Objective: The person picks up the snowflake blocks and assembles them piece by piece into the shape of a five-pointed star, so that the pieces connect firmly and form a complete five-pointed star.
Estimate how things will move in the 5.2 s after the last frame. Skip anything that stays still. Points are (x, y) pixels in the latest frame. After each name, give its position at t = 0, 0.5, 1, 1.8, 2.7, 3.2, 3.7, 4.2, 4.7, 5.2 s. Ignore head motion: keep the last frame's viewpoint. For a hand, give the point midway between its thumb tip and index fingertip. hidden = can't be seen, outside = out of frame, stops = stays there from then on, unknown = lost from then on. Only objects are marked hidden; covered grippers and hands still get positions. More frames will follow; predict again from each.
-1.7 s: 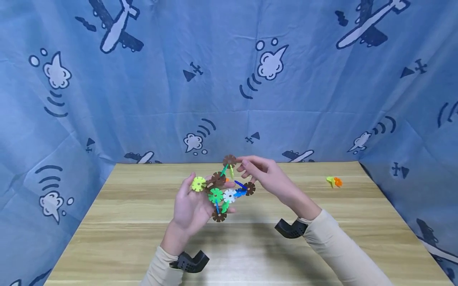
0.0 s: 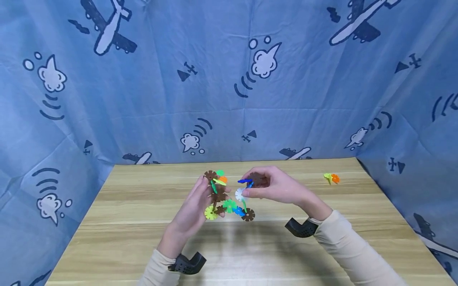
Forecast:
large multicolored snowflake block star assembly: (230, 196) (227, 193) (226, 193) (224, 193) (217, 191) (172, 189) (155, 195) (164, 193) (213, 186) (233, 184)
orange snowflake block: (223, 180) (223, 180) (223, 180) (223, 180) (223, 180) (223, 180) (222, 178) (234, 175) (225, 165) (238, 168)
left hand: (223, 177) (216, 173) (217, 173) (214, 175) (205, 173) (157, 177) (139, 184) (149, 180) (205, 165) (229, 164)
right hand: (249, 189) (243, 182) (240, 179) (243, 179) (242, 171) (237, 169) (231, 179) (241, 176) (238, 162) (245, 166)

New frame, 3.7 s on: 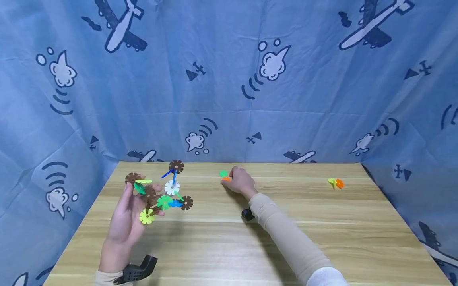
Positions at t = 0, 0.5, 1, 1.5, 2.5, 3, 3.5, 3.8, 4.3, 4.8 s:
large multicolored snowflake block star assembly: (161, 193) (170, 192) (219, 186) (239, 185) (239, 185) (239, 185) (239, 185) (240, 185) (239, 187) (237, 188)
orange snowflake block: (226, 179) (239, 176) (234, 166) (246, 169) (244, 170) (242, 174) (241, 174) (240, 174) stops
left hand: (146, 181) (156, 178) (211, 165) (236, 165) (240, 164) (240, 164) (240, 165) (240, 166) (239, 166) (241, 175)
right hand: (235, 180) (245, 177) (245, 163) (252, 167) (252, 170) (250, 175) (248, 174) (247, 174) (248, 176) (253, 168)

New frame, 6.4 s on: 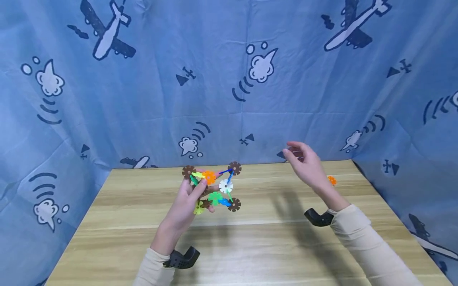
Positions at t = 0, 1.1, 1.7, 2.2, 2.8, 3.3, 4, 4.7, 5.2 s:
large multicolored snowflake block star assembly: (213, 189) (175, 195) (213, 191) (237, 189) (234, 189) (232, 190) (233, 190) (235, 192) (231, 188)
orange snowflake block: (209, 177) (169, 185) (210, 178) (236, 174) (233, 174) (231, 174) (232, 173) (234, 177) (226, 173)
small yellow and orange snowflake block cluster: (331, 180) (324, 179) (290, 146) (253, 159) (252, 162) (249, 164) (250, 165) (250, 168) (240, 162)
left hand: (213, 176) (175, 184) (216, 176) (240, 173) (238, 172) (236, 172) (238, 175) (241, 179) (232, 174)
right hand: (293, 147) (332, 181) (293, 144) (258, 155) (257, 159) (253, 166) (252, 170) (248, 170) (254, 163)

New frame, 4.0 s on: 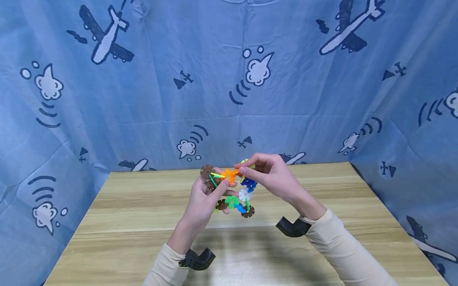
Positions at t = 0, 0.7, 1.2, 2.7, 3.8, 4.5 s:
large multicolored snowflake block star assembly: (229, 192) (231, 194) (228, 190) (238, 198) (232, 194) (193, 196)
orange snowflake block: (229, 176) (230, 179) (223, 175) (228, 192) (219, 190) (178, 194)
small yellow and orange snowflake block cluster: (245, 168) (245, 171) (236, 165) (229, 175) (218, 173) (174, 176)
left hand: (234, 177) (237, 181) (229, 176) (242, 180) (233, 176) (191, 180)
right hand: (248, 172) (245, 173) (251, 165) (247, 182) (246, 176) (228, 163)

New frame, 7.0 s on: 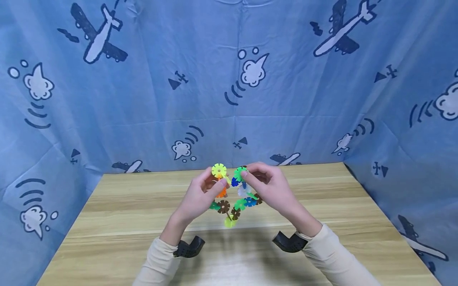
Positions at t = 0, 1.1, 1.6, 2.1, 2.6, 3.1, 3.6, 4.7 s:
orange snowflake block: (222, 191) (218, 186) (217, 184) (219, 184) (219, 187) (220, 185) (216, 188) (211, 188)
green snowflake block: (240, 173) (233, 173) (232, 173) (231, 176) (231, 178) (230, 178) (233, 183) (228, 183)
small yellow and orange snowflake block cluster: (220, 174) (214, 168) (214, 167) (215, 167) (216, 169) (215, 168) (218, 174) (213, 175)
left hand: (234, 179) (229, 172) (228, 170) (230, 170) (231, 172) (231, 171) (235, 182) (228, 183)
right hand: (248, 175) (242, 177) (241, 178) (238, 182) (238, 181) (235, 174) (238, 178) (248, 182)

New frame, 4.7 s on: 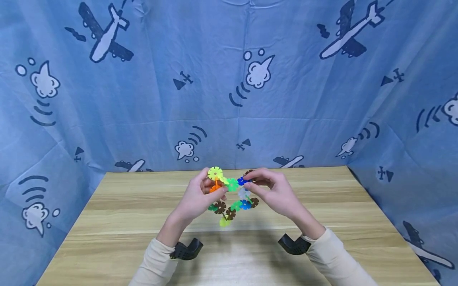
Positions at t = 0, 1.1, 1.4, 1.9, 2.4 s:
large multicolored snowflake block star assembly: (231, 197) (233, 197) (234, 198) (242, 181) (232, 194)
orange snowflake block: (214, 189) (217, 190) (217, 189) (232, 170) (223, 183)
green snowflake block: (232, 184) (234, 184) (235, 184) (249, 168) (238, 182)
small yellow and orange snowflake block cluster: (217, 176) (220, 177) (221, 177) (238, 156) (229, 172)
left hand: (232, 185) (236, 186) (236, 186) (229, 174) (219, 186)
right hand: (252, 184) (254, 184) (255, 184) (268, 170) (260, 184)

